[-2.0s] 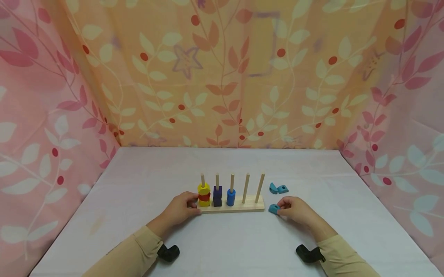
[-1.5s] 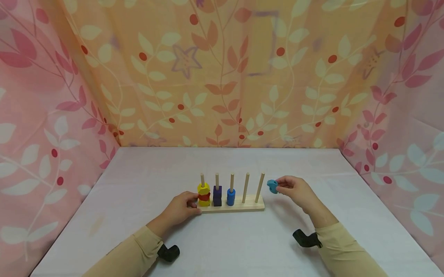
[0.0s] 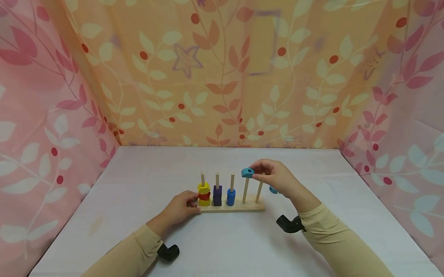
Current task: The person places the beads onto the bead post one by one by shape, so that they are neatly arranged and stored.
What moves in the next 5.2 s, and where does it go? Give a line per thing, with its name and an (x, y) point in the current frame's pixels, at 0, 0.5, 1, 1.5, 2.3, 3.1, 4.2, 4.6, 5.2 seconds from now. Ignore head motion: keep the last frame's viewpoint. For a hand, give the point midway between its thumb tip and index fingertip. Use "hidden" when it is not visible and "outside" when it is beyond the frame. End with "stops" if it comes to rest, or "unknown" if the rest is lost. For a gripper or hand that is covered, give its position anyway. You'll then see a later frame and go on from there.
teal half-round bead: (248, 172) (247, 176) (245, 186) (244, 197) (243, 201) stops
teal half-round bead: (283, 189) (283, 189) (283, 189) (283, 189) (283, 189) hidden (283, 191) (283, 187) (275, 165)
right hand: (250, 173) (250, 178) (248, 188) (247, 198) (246, 202) (269, 186) (284, 192) (286, 188) (277, 167)

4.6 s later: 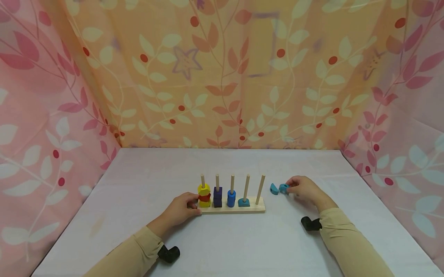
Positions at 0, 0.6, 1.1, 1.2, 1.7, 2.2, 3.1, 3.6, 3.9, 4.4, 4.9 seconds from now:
teal half-round bead: (284, 188) (275, 166) (258, 167) (255, 169) (247, 173) (247, 181) (244, 199) stops
right hand: (286, 189) (277, 168) (260, 169) (257, 170) (249, 175) (250, 183) (247, 201) (249, 197) (260, 192) (272, 186) (272, 190)

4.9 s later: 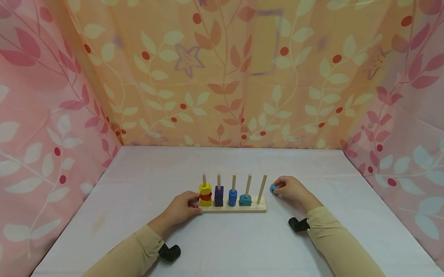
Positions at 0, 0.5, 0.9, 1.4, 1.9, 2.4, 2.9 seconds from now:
teal half-round bead: (274, 189) (275, 188) (276, 185) (272, 161) (258, 162) (250, 172) (250, 179)
right hand: (274, 190) (277, 189) (278, 186) (273, 163) (258, 164) (250, 174) (250, 177)

